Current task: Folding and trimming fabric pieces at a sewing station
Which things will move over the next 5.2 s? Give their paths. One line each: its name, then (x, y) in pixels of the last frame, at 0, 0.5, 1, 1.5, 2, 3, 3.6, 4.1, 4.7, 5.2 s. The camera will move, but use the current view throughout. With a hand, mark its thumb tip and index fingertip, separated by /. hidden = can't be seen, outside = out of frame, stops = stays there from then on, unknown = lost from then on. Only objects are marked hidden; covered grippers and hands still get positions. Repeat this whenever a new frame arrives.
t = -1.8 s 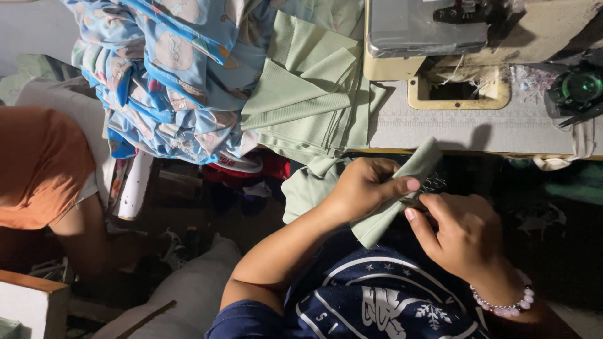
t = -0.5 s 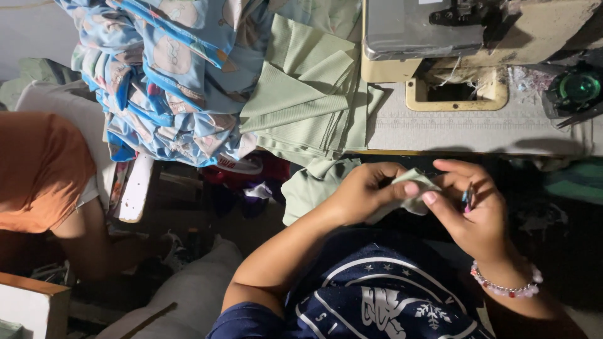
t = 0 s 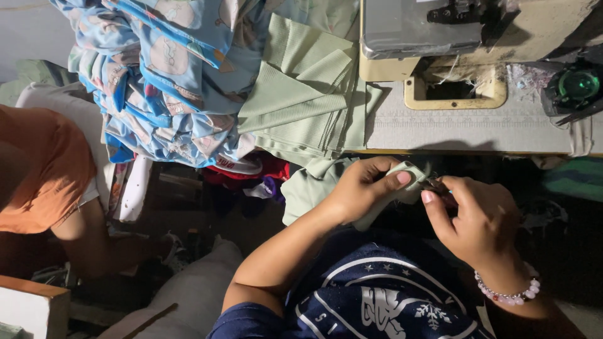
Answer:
light green ribbed fabric piece: (403, 186) (401, 193) (410, 188) (403, 185) (407, 191) (405, 185) (404, 187) (404, 187) (406, 188) (416, 189)
small thread snips: (439, 189) (435, 190) (467, 185) (437, 191) (436, 195) (432, 194) (430, 193) (431, 193) (432, 193) (440, 197)
left hand: (408, 175)/(409, 185) (412, 179)/(407, 192) (414, 181)/(398, 195) (407, 173)/(393, 189) (414, 178)/(406, 193) (410, 169)/(390, 186) (414, 173)/(392, 190) (411, 170)/(388, 187) (414, 172)/(394, 189) (418, 169)/(401, 187)
right hand: (430, 193)/(440, 184) (426, 199)/(435, 192) (436, 182)/(437, 181) (427, 191)/(437, 186) (423, 198)/(435, 191) (421, 198)/(433, 190) (421, 196)/(432, 192) (423, 196)/(434, 193) (426, 193)/(437, 191) (426, 224)/(443, 223)

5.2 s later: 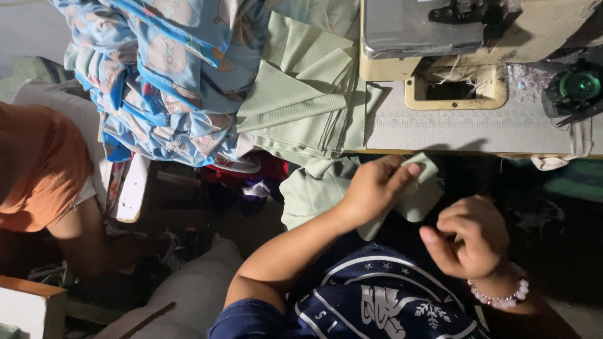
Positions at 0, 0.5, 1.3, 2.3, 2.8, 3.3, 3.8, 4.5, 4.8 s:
light green ribbed fabric piece: (415, 190) (407, 168) (416, 205) (400, 188) (400, 188) (404, 191) (398, 191) stops
small thread snips: (439, 198) (448, 201) (423, 260) (447, 199) (426, 200) (424, 198) (427, 197) (431, 204) (425, 199)
left hand: (416, 170)/(399, 188) (414, 177)/(401, 183) (433, 187)/(414, 201) (403, 169)/(394, 191) (405, 171)/(392, 192) (410, 172)/(397, 191) (415, 176)/(408, 191) (409, 171)/(395, 189) (409, 172)/(397, 190)
right hand: (425, 225)/(442, 224) (426, 195)/(419, 196) (431, 234)/(435, 238) (432, 201)/(439, 185) (417, 204)/(425, 194) (415, 200)/(425, 190) (421, 196)/(429, 191) (424, 212)/(432, 206) (418, 206)/(428, 198)

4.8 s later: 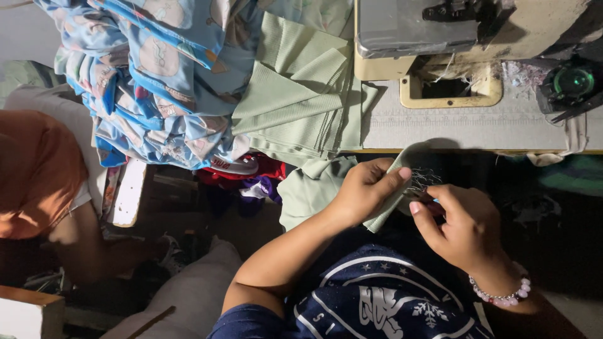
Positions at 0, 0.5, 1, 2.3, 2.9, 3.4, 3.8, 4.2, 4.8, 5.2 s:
light green ribbed fabric piece: (396, 191) (396, 193) (416, 212) (403, 201) (411, 186) (402, 180) (399, 180) (406, 193) stops
small thread snips: (423, 198) (423, 196) hidden (426, 214) (434, 211) (440, 209) (435, 208) (438, 214) (437, 193) (446, 193)
left hand: (407, 171)/(396, 189) (409, 171)/(391, 189) (429, 186)/(420, 195) (421, 178)/(414, 192) (418, 164)/(408, 181) (409, 166)/(393, 186) (407, 166)/(391, 185) (413, 171)/(399, 190) (411, 172)/(411, 181) (402, 176)/(392, 193)
right hand: (416, 204)/(426, 196) (417, 202)/(427, 195) (427, 231)/(442, 225) (416, 213)/(424, 206) (417, 260)/(443, 265) (416, 200)/(419, 195) (417, 200)/(419, 193) (417, 208)/(417, 209) (416, 189)/(419, 174) (435, 195)/(444, 176)

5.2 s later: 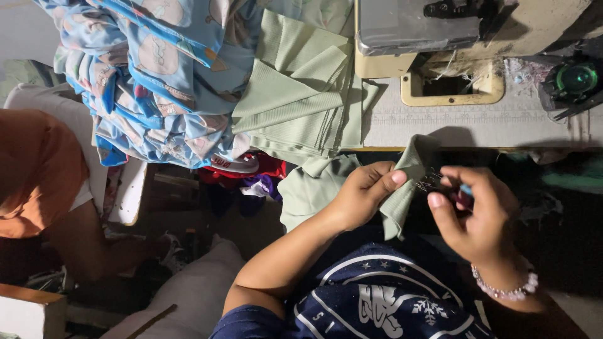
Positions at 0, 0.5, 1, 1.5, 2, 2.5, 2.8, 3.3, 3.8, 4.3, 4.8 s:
light green ribbed fabric piece: (402, 190) (402, 189) (401, 190) (404, 193) (400, 186) (403, 193) (406, 209) (393, 192) (396, 175) (397, 180) (396, 180)
small thread snips: (447, 191) (429, 194) (428, 192) (427, 192) (466, 227) (444, 204) (430, 243) (429, 188) (449, 195) (431, 187) (427, 190)
left hand: (402, 174)/(392, 191) (401, 173)/(391, 193) (403, 174)/(387, 193) (408, 177)/(397, 195) (401, 167)/(390, 181) (407, 176)/(393, 186) (418, 190)/(405, 201) (404, 173)/(382, 191) (404, 183)/(401, 181) (390, 173)/(397, 181) (389, 172)/(384, 190)
right hand: (435, 193)/(444, 174) (424, 198)/(430, 193) (424, 198)/(431, 192) (422, 199)/(427, 195) (429, 230)/(444, 216) (421, 199)/(417, 200) (425, 213)/(420, 216) (424, 194)/(422, 179) (424, 182)/(417, 185) (419, 193)/(428, 176) (417, 193)/(425, 184)

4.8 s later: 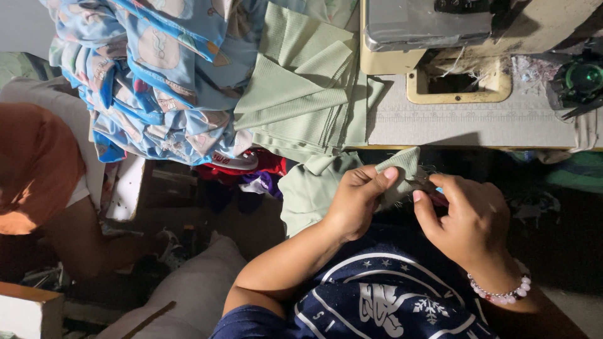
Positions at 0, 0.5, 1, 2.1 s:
small thread snips: (432, 189) (430, 186) (429, 186) (456, 192)

